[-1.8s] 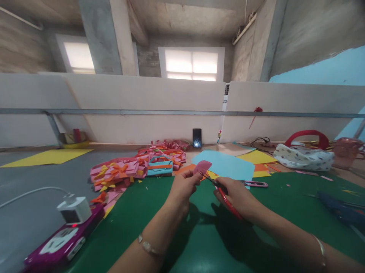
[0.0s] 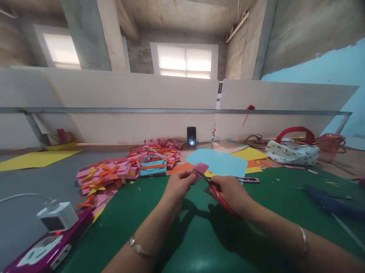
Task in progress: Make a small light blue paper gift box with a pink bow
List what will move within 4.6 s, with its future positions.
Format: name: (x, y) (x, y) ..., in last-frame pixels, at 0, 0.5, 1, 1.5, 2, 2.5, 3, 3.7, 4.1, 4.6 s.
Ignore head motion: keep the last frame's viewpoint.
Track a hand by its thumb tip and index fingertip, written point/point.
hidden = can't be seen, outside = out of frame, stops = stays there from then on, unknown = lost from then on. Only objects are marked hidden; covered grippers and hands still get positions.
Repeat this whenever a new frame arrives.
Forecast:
pink paper bow cutout: (201, 169) (202, 171) (203, 171) (203, 171) (202, 172) (193, 164) (196, 166) (199, 170) (202, 175) (204, 177)
left hand: (199, 174)/(197, 177) (201, 175)/(199, 180) (201, 176)/(200, 179) (201, 176)/(200, 177) (202, 180)/(200, 182) (197, 173)/(194, 173) (200, 175)/(197, 175) (201, 181)/(197, 180) (201, 185)/(197, 185) (202, 188)/(199, 188)
right hand: (207, 189)/(213, 193) (204, 188)/(209, 193) (202, 188)/(210, 195) (204, 188)/(213, 194) (204, 189)/(214, 195) (205, 190)/(214, 192) (204, 191)/(213, 193) (206, 191)/(209, 194) (205, 194)/(208, 196) (212, 196)/(203, 196)

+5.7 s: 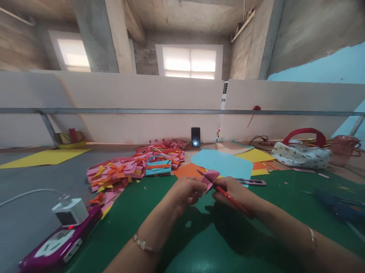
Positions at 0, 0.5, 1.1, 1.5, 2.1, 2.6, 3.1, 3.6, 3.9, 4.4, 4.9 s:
pink paper bow cutout: (210, 178) (200, 165) (203, 166) (201, 166) (201, 167) (201, 166) (203, 168) (206, 170) stops
left hand: (209, 187)/(206, 186) (203, 174)/(200, 174) (206, 176)/(203, 176) (206, 175)/(203, 175) (206, 176)/(203, 176) (205, 177)/(203, 177) (207, 179)/(203, 177) (210, 184)/(205, 183) (212, 183)/(206, 183) (213, 187)/(207, 185) (213, 185)/(209, 181)
right hand: (219, 197)/(213, 198) (216, 194)/(216, 195) (211, 193)/(216, 193) (209, 191)/(216, 195) (208, 188)/(216, 196) (208, 189)/(218, 196) (214, 187)/(215, 191) (218, 188)/(215, 192) (220, 189)/(218, 194) (218, 188)/(214, 190) (219, 188)/(217, 192)

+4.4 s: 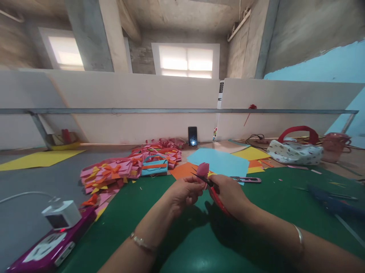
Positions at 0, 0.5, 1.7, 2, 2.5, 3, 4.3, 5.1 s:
red-handled scissors: (213, 190) (213, 188) (223, 173) (223, 172) (223, 171) (223, 171) (227, 168) (225, 176)
pink paper bow cutout: (202, 171) (203, 170) (205, 175) (205, 175) (205, 174) (205, 176) (210, 185) (207, 184)
left hand: (208, 187)/(203, 185) (208, 184)/(204, 181) (203, 179)/(200, 180) (205, 178)/(203, 177) (205, 175)/(202, 176) (205, 175)/(202, 175) (209, 186)/(207, 186) (205, 186)/(207, 186)
right hand: (213, 188)/(210, 189) (214, 187)/(212, 191) (207, 179)/(208, 170) (207, 177)/(208, 168) (208, 177)/(209, 170) (207, 176)/(209, 170) (214, 177)/(212, 168) (214, 178)/(207, 162)

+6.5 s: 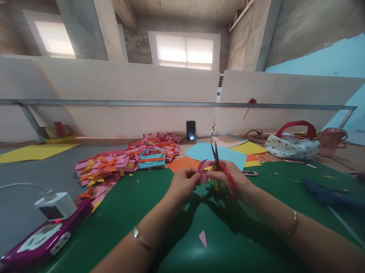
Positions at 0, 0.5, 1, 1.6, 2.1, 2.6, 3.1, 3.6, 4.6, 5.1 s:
red-handled scissors: (220, 168) (219, 177) (217, 181) (216, 180) (216, 180) (216, 178) (216, 176) (213, 176) (213, 176) (221, 165)
pink paper bow cutout: (203, 170) (187, 158) (194, 161) (196, 162) (196, 162) (196, 160) (196, 159) (199, 162) (199, 162) (196, 165)
left hand: (203, 175)/(203, 178) (188, 163)/(189, 165) (196, 167)/(195, 169) (196, 168)/(197, 169) (196, 168)/(198, 170) (195, 166)/(197, 167) (195, 167)/(197, 168) (201, 169)/(202, 171) (198, 172)/(201, 171) (195, 171)/(194, 170)
right hand: (204, 171)/(207, 166) (210, 189)/(214, 183) (206, 187)/(209, 184) (206, 187)/(210, 184) (207, 187)/(209, 184) (206, 185)/(211, 182) (208, 181)/(216, 179) (209, 178)/(210, 177) (216, 176)/(213, 178) (208, 173)/(205, 162)

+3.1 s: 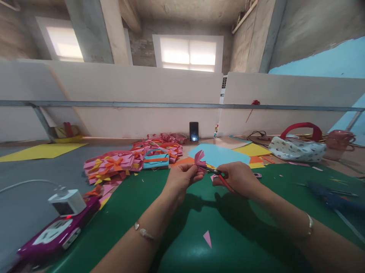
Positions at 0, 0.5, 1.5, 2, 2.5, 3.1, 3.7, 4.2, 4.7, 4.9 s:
red-handled scissors: (220, 177) (217, 177) (217, 177) (225, 166) (224, 165) stops
pink paper bow cutout: (200, 160) (203, 163) (203, 163) (200, 166) (206, 167) (204, 166) stops
left hand: (199, 168)/(202, 169) (206, 169)/(207, 172) (203, 172)/(206, 172) (199, 171)/(199, 170) (203, 173)/(203, 172) (203, 173)/(202, 170) (203, 174)/(199, 169) (203, 176)/(201, 169) stops
right hand: (212, 182)/(220, 180) (213, 179)/(214, 178) (220, 177)/(217, 179) (213, 173)/(209, 163) (211, 172)/(211, 164) (210, 174)/(211, 163) (211, 169)/(212, 159) (210, 174)/(210, 162) stops

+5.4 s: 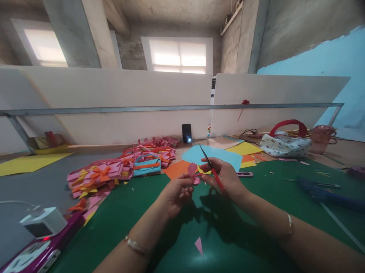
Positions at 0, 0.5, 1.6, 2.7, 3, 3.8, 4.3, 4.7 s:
red-handled scissors: (212, 169) (214, 169) (215, 168) (208, 198) (211, 216) (258, 182) stops
pink paper bow cutout: (194, 173) (198, 175) (197, 174) (179, 162) (179, 161) (196, 175) (198, 181) (199, 182)
left hand: (196, 183)/(194, 175) (198, 185)/(199, 175) (201, 176)/(199, 176) (183, 168)/(178, 167) (181, 169)/(174, 167) (195, 175)/(192, 176) (196, 181)/(194, 181) (196, 180)/(195, 179)
right hand: (201, 178)/(201, 162) (201, 175)/(201, 164) (201, 176)/(204, 166) (202, 222)/(189, 208) (204, 237)/(192, 227) (226, 170)/(223, 170) (201, 182)/(197, 175) (201, 179)/(201, 180)

